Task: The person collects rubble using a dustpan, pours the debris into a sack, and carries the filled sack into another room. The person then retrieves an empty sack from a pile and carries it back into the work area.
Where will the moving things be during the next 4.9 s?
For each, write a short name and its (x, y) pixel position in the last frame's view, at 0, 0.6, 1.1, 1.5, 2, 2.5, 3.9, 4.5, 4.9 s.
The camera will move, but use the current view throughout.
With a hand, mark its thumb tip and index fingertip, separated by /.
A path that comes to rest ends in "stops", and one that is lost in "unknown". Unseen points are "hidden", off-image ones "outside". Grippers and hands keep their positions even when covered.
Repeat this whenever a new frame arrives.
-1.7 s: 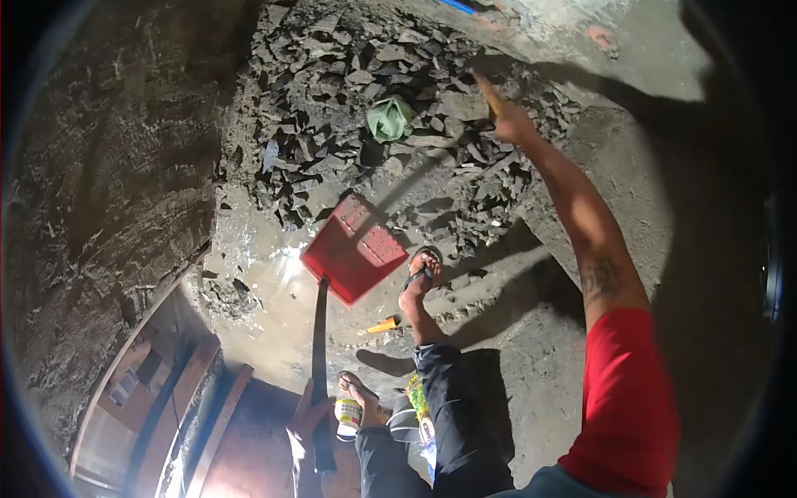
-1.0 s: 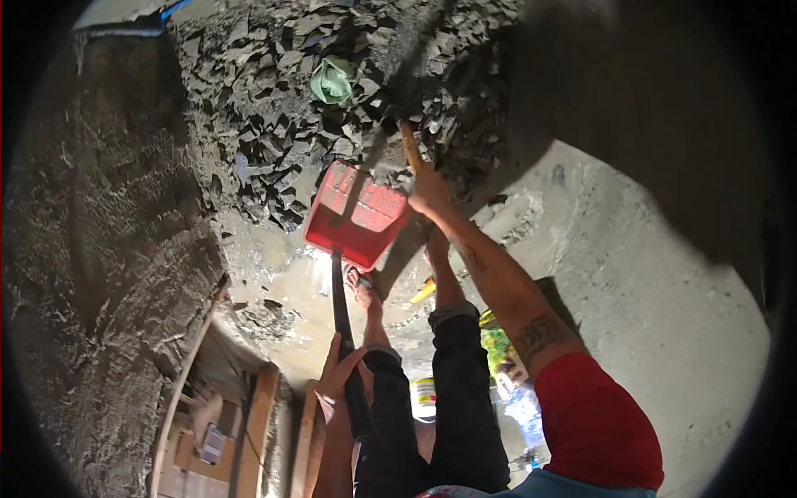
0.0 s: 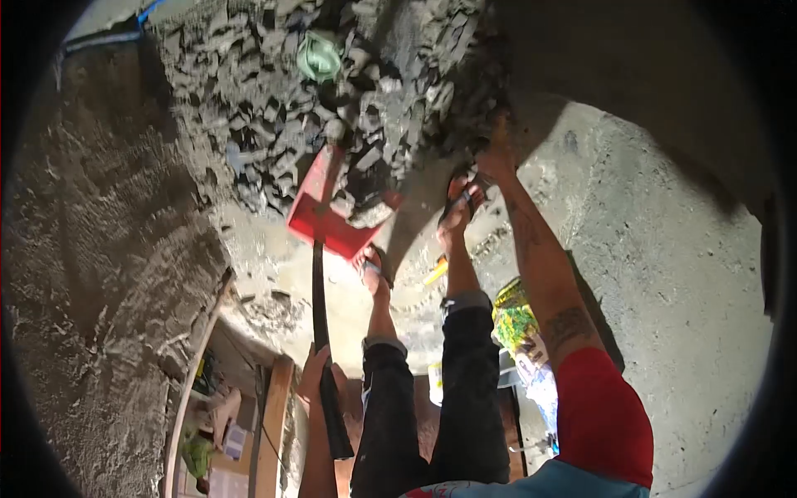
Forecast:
red dustpan with long black handle: (341, 209) (328, 219) (326, 221) (326, 225) (331, 220) (342, 216) (582, 429) (566, 446) (568, 454)
hammer with wooden handle: (501, 128) (360, 202) (476, 165) (397, 192) (397, 224) (583, 139) hidden (571, 122) (571, 122)
blue and yellow printed sack: (527, 355) (527, 355) (527, 355) (527, 355) (527, 355) (527, 355) (574, 441) (576, 397) (571, 388)
left hand: (332, 363)/(324, 349) (344, 371)/(332, 355) (321, 358)/(312, 347) (336, 326)/(337, 332) (320, 329)/(324, 338) (338, 321)/(328, 336) outside outside outside
right hand: (477, 146)/(486, 127) (354, 245)/(368, 237) (459, 207)/(462, 209) (381, 222)/(384, 224) (402, 270)/(402, 267) (576, 121)/(576, 133) (569, 447)/(572, 444) (555, 430)/(575, 424) (550, 431)/(565, 425)

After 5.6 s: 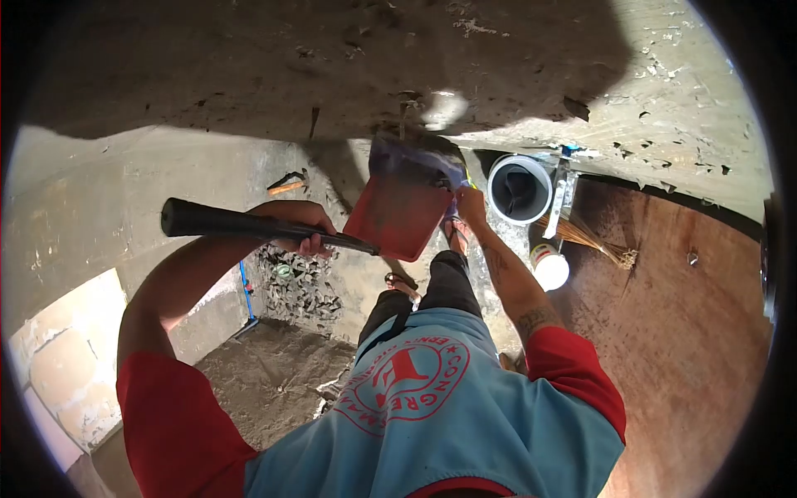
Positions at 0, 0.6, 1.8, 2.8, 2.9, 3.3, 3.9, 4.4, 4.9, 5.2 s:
red dustpan with long black handle: (397, 214) (333, 241) (370, 298) (368, 303) (373, 310) stops
metal faucet lever: (570, 193) (570, 193) (570, 193) (570, 193) (570, 193) (570, 193) (566, 188) (558, 184) stops
left hand: (331, 233)/(333, 244) (263, 322)/(269, 340) (341, 344)/(344, 343) (330, 321)/(334, 323) (325, 299)/(328, 300) (466, 223)/(465, 222) (504, 221)/(500, 217) (519, 247)/(520, 252) (528, 228)/(533, 234) (538, 240)/(534, 237)
right hand: (459, 194)/(459, 195) (471, 168)/(482, 163) (445, 299)/(463, 291) (505, 269)/(509, 274) (516, 268)/(516, 274) (586, 224)/(583, 224) (566, 212)/(569, 206) (561, 208)/(553, 201) (532, 232)/(526, 231) (519, 245)/(517, 243)

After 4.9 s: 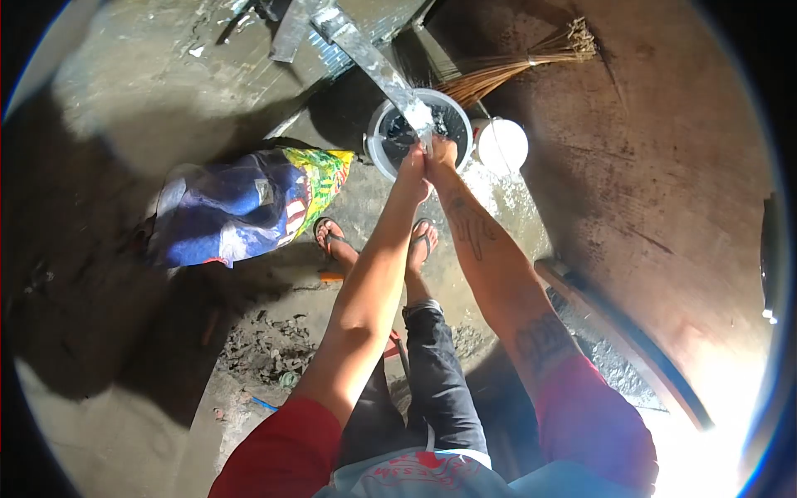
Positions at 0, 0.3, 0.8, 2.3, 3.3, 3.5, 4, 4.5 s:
blue and yellow printed sack: (249, 207) (249, 207) (249, 207) (237, 214) (411, 369) (470, 414) (529, 469) (525, 486)
left hand: (414, 136)/(429, 136) (443, 136)/(435, 135) (427, 171)/(427, 170) (158, 260)/(168, 244) (402, 420)/(387, 440) (534, 462)/(504, 482) (583, 496)/outside (577, 497)/(572, 493)
right hand: (424, 134)/(418, 141) (414, 177)/(414, 173) (425, 160)/(418, 157) (225, 182)/(240, 187) (475, 423)/(465, 421) (496, 465)/(490, 465) outside outside

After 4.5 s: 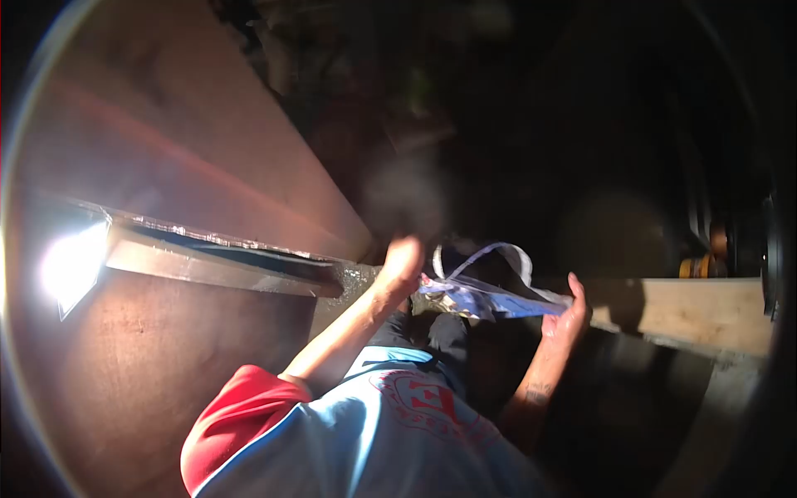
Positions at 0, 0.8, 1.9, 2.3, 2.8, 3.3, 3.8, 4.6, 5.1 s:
blue and yellow printed sack: (488, 289) (436, 215) (227, 84) (184, 75) (150, 101) (122, 111) (109, 100) (111, 81) (111, 69)
left hand: (432, 214)/(440, 215) (372, 125)/(386, 140) (157, 100)/(166, 98) (129, 109)/(136, 103) (110, 125)/(114, 126) (96, 129)/(100, 128) (87, 116)/(90, 114) (95, 94)/(96, 97) (97, 79)/(98, 80)
right hand: (576, 275)/(573, 273) (493, 220)/(492, 218) (243, 35)/(246, 38) (188, 32)/(194, 32) (150, 73)/(151, 77) (119, 93)/(121, 97) (106, 88)/(107, 90) (108, 70)/(111, 70) (110, 60)/(113, 59)

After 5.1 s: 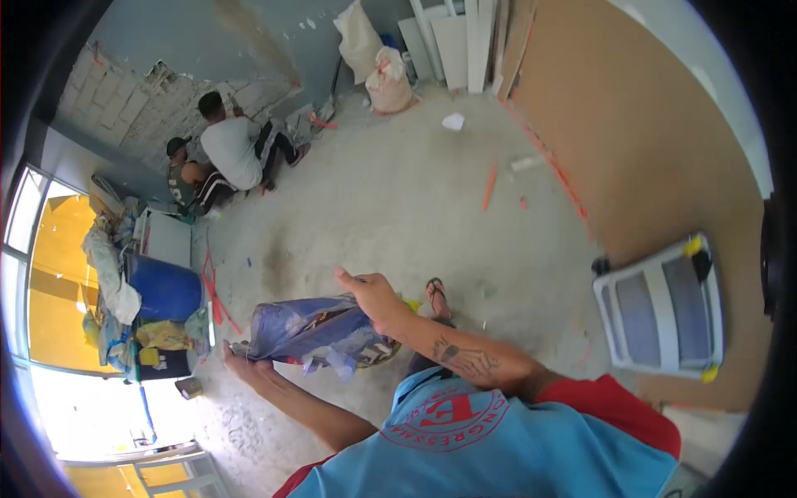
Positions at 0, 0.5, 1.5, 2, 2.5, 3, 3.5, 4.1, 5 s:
blue and yellow printed sack: (324, 334) (383, 115) (400, 74) stops
left hand: (225, 339)/(235, 333) (320, 107)/(324, 109) (368, 76)/(371, 76) (366, 87)/(362, 96) (417, 182)/(420, 183) (389, 222)/(392, 221) (370, 273)/(381, 268) (263, 332)/(265, 329) (183, 312)/(185, 312)
right hand: (338, 275)/(356, 301) (412, 70)/(418, 80) (414, 53)/(413, 57) (403, 56)/(404, 63) (384, 81)/(391, 85) (345, 112)/(348, 111) (259, 199)/(262, 199) (212, 239)/(217, 237) (191, 225)/(193, 224)

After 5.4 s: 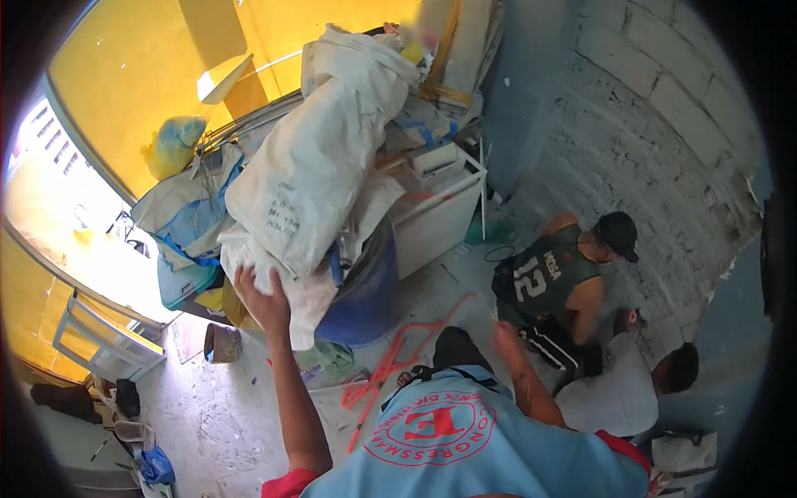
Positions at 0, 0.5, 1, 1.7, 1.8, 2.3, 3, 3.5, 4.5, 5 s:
large white woven sack: (318, 156) (318, 156) (342, 130) (340, 137) (330, 135) (345, 127) (352, 126) (345, 111) (359, 112) (363, 121)
folded off-white sack: hidden hidden (384, 50) (377, 54) (369, 34) (386, 57) (386, 57) (386, 57) (386, 57) hidden
red and white printed sack: hidden hidden (371, 30) (371, 30) (371, 30) (371, 30) (371, 30) (371, 30) (371, 30) (390, 109)
left hand: (273, 276)/(254, 271) (300, 143)/(286, 137) (353, 42)/(332, 40) (330, 44)/(320, 39) (319, 40)/(307, 38) (364, 59)/(349, 37) (366, 9)/(357, 20) (380, 6)/(374, 14) (369, 4)/(369, 10) (369, 11)/(366, 19)
right hand: (496, 322)/(494, 325) (417, 82)/(421, 69) (393, 87)/(388, 78) (392, 26)/(388, 24) (381, 2)/(379, 2) (387, 17)/(380, 5) (438, 86)/(427, 86) (351, 84)/(339, 81) (399, 53)/(382, 44) (388, 121)/(378, 122)

